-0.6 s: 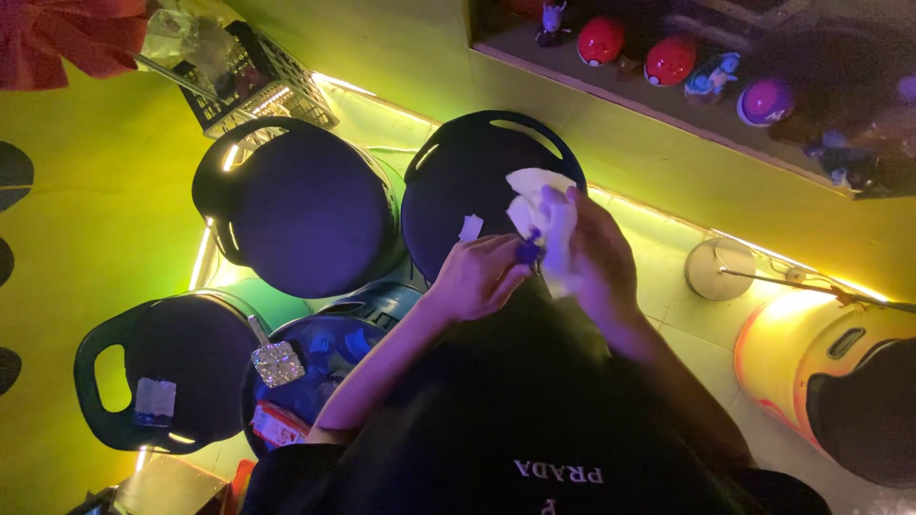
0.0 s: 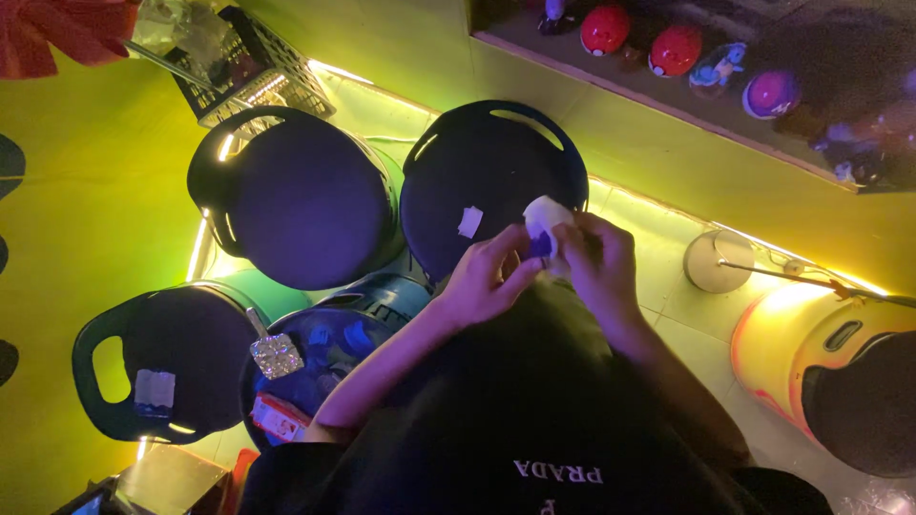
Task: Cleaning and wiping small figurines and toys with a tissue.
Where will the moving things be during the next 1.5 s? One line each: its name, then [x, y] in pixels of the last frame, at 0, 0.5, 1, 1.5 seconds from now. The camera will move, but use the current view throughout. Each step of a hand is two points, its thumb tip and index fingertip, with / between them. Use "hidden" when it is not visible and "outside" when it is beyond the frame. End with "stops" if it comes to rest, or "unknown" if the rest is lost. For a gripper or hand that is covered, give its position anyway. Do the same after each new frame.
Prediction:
white tissue: [548, 226] [557, 222] [538, 228] [598, 205]
small dark purple figurine: [540, 246] [538, 227] [527, 216] [526, 221]
left hand: [537, 266]/[532, 245] [522, 245]/[515, 225] [505, 234]/[527, 215] [502, 237]/[533, 233]
right hand: [557, 233]/[557, 225] [568, 222]/[559, 215] [564, 255]/[554, 247] [659, 200]/[609, 166]

